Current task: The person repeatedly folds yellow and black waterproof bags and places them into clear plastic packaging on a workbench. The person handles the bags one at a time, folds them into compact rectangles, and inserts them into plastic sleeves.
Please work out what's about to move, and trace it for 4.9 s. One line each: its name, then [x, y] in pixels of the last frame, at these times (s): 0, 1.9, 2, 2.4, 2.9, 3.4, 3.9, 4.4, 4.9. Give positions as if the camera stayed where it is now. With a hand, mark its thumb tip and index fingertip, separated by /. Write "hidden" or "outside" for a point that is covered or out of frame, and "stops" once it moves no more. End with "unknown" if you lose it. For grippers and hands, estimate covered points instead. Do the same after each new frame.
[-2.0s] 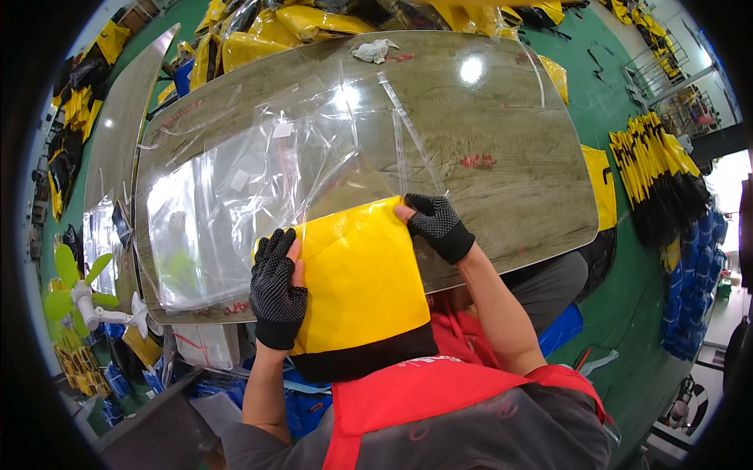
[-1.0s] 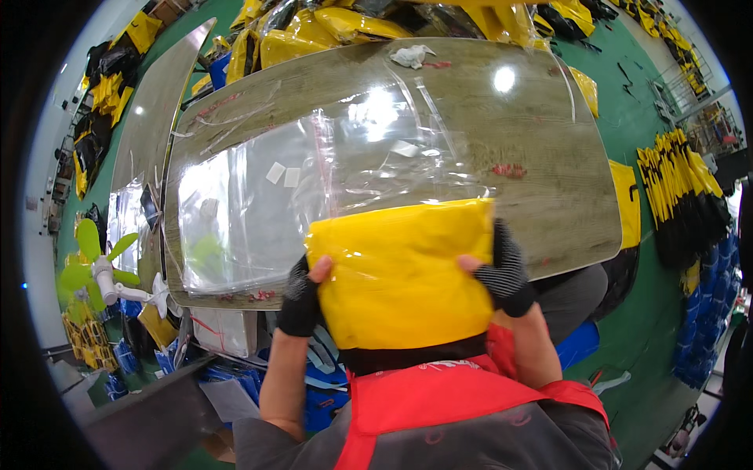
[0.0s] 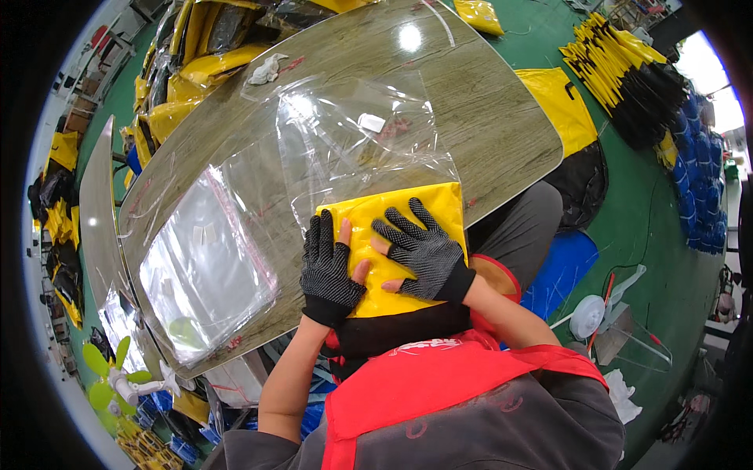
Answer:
yellow and black waterproof bag: [394, 264] [414, 274] [413, 281] [400, 280] [392, 271] [400, 271] [384, 203] [440, 155] [445, 141]
clear plastic sleeve: [367, 159] [403, 211] [399, 206] [401, 212] [387, 237] [395, 239] [364, 193] [437, 161] [439, 146]
left hand: [364, 261]/[344, 221] [363, 283]/[357, 253] [362, 315]/[350, 270] [358, 265]/[327, 220] [349, 325]/[348, 301] [366, 339]/[366, 305] [426, 319]/[417, 293] [396, 198]/[334, 73] [210, 111]/[248, 68]
right hand: [389, 272]/[384, 226] [481, 247]/[473, 234] [482, 274]/[481, 263] [464, 288]/[453, 289] [455, 318]/[450, 298] [460, 337]/[462, 287] [456, 252]/[482, 186] [568, 220]/[545, 173] [594, 114]/[563, 103]

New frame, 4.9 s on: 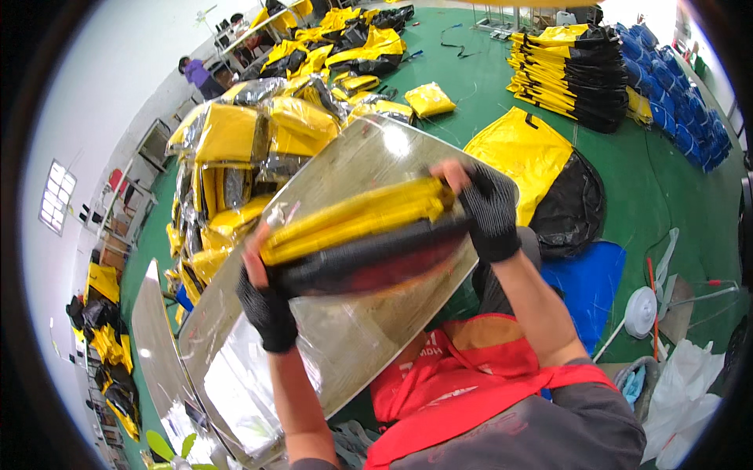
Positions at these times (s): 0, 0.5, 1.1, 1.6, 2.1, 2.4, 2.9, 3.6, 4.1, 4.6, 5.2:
yellow and black waterproof bag: [362, 241] [319, 310] [406, 333] [402, 333] [387, 326] [386, 323] [414, 316] hidden hidden hidden hidden
clear plastic sleeve: [362, 244] [316, 298] [396, 314] [392, 315] [377, 307] [380, 313] [414, 317] hidden hidden hidden hidden
yellow and black waterproof bag: [541, 176] [541, 176] [541, 176] [541, 176] [541, 176] [541, 176] [541, 176] [531, 182] [520, 183] [455, 226] [441, 269]
thin adhesive backing strip: hidden hidden hidden [326, 266] [432, 190] [433, 203] [433, 203] [433, 203] hidden hidden hidden
left hand: [245, 256]/[258, 229] [112, 352]/[135, 331] [299, 268]/[320, 267] [303, 272]/[319, 267] [277, 279]/[294, 272] [275, 302]/[292, 288] [368, 284]/[350, 254] [313, 221]/[281, 198] [502, 265]/[498, 257] [310, 141]/[336, 160] [306, 242]/[289, 235]
right hand: [449, 169]/[436, 173] [488, 121]/[457, 107] [411, 199]/[414, 214] [309, 265]/[309, 258] [416, 162]/[413, 158] [426, 212]/[411, 223] [409, 292]/[396, 268] [491, 240]/[493, 239] [537, 197]/[535, 202] [426, 381]/[434, 372] [584, 186]/[587, 178]

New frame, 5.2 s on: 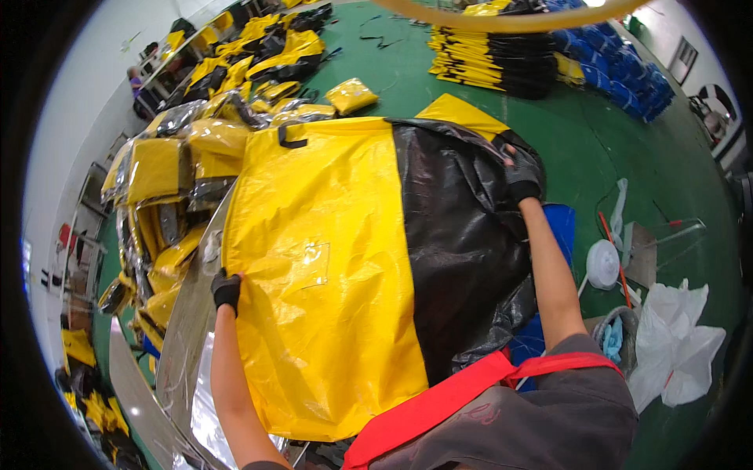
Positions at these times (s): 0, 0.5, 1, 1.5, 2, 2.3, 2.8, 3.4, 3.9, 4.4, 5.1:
yellow and black waterproof bag: [376, 270] [335, 256] [291, 272] [290, 277] [303, 275] [293, 270] [308, 273] [310, 270] [276, 268] [290, 302] [291, 314]
left hand: [240, 272]/[223, 268] [163, 295]/[143, 287] [197, 356]/[179, 358] [290, 312]/[268, 292] [361, 275]/[343, 241] [343, 275]/[318, 243] [332, 272]/[312, 240] [345, 267]/[321, 236] [362, 285]/[337, 242] [310, 341]/[287, 312] [233, 429]/[242, 428]
right hand: [507, 157]/[509, 148] [484, 144]/[481, 135] [381, 132]/[389, 103] [298, 120]/[308, 104] [316, 132]/[310, 107] [419, 127]/[418, 128] [417, 240]/[422, 242] [440, 261]/[433, 234] [245, 114]/[239, 99] [383, 254]/[363, 251] [332, 216]/[329, 195]

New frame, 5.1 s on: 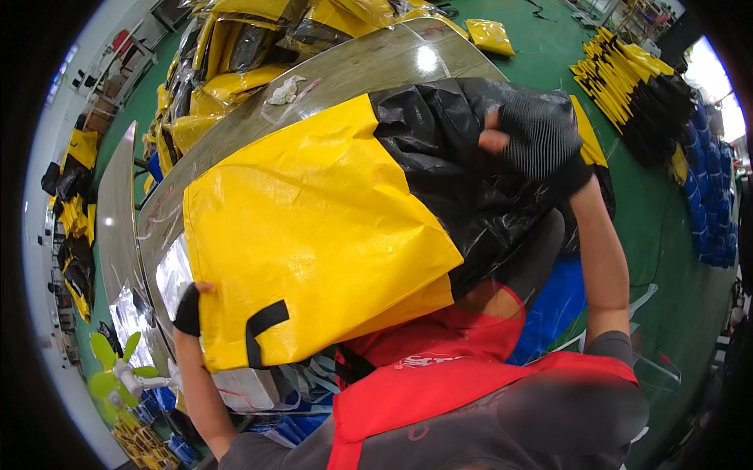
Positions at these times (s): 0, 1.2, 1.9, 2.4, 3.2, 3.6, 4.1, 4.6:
yellow and black waterproof bag: [371, 211] [371, 216] [381, 235] [341, 227] [331, 221] [342, 214] [371, 205] [393, 209]
left hand: [207, 287]/[217, 288] [269, 155]/[262, 158] [374, 341]/[388, 305] [295, 341]/[275, 308] [239, 337]/[233, 323] [213, 361]/[204, 351] [280, 335]/[246, 322] [376, 230]/[392, 183]
right hand: [483, 142]/[488, 118] [467, 99]/[474, 100] [468, 276]/[457, 248] [482, 248]/[466, 233] [466, 243]/[452, 229] [452, 268]/[437, 234] [462, 239]/[445, 229] [494, 269]/[481, 259]

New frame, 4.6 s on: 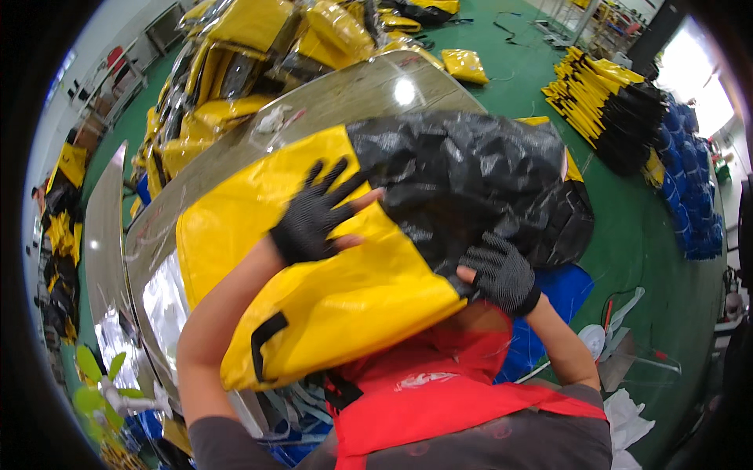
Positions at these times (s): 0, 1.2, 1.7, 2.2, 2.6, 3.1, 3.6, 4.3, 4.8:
yellow and black waterproof bag: [371, 229] [354, 235] [378, 221] [394, 217] [391, 216] [320, 232] [319, 232] [359, 213] [394, 208]
left hand: [356, 249]/[368, 204] [202, 284]/[204, 292] [418, 235]/[403, 189] [450, 206]/[435, 161] [451, 208]/[437, 164] [404, 280]/[407, 256] [275, 245]/[254, 218] [322, 217]/[314, 195] [442, 202]/[453, 171]
right hand: [472, 280]/[458, 271] [421, 168]/[439, 165] [438, 161]/[454, 145] [493, 161]/[507, 154] [517, 187]/[525, 186] [386, 235]/[361, 205] [322, 249]/[318, 208] [314, 248]/[311, 216] [358, 272]/[362, 242]

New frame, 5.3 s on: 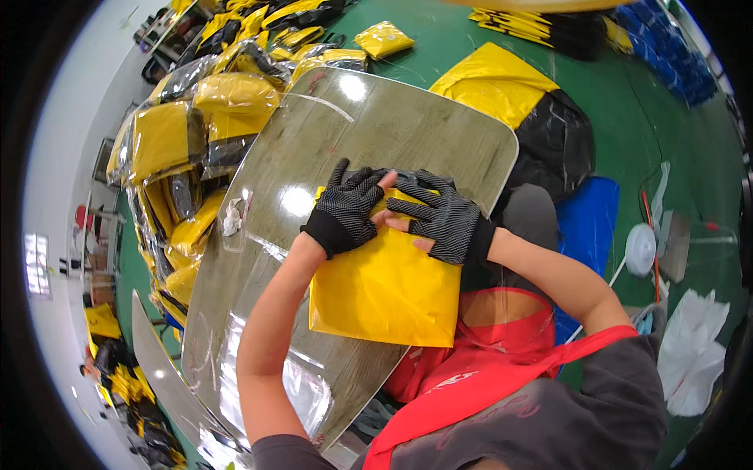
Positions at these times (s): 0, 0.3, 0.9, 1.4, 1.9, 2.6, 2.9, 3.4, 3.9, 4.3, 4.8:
yellow and black waterproof bag: [388, 264] [398, 283] [371, 215] [386, 214] [397, 250] [416, 266] [411, 275] [365, 394] [368, 376] [364, 373] [359, 374]
clear plastic sleeve: [282, 382] [282, 382] [282, 382] [282, 382] [282, 382] [282, 382] [282, 382] [228, 429] [233, 367] [229, 370] [227, 356]
left hand: [389, 215]/[395, 178] [394, 221]/[400, 197] [344, 248]/[328, 250] [247, 234]/[230, 235] [342, 342]/[314, 325] [341, 344]/[318, 327] [321, 346]/[308, 328] [319, 384]/[313, 368] [318, 385]/[288, 373] [284, 368]/[268, 360] [300, 387]/[290, 366]
right hand: [411, 246]/[391, 220] [456, 274]/[435, 261] [418, 214]/[412, 200] [435, 203]/[430, 194] [433, 202]/[419, 194] [447, 221]/[435, 211] [443, 233]/[430, 223] [319, 299]/[332, 296] [364, 293]/[361, 282] [346, 303]/[342, 293] [364, 296]/[372, 292]

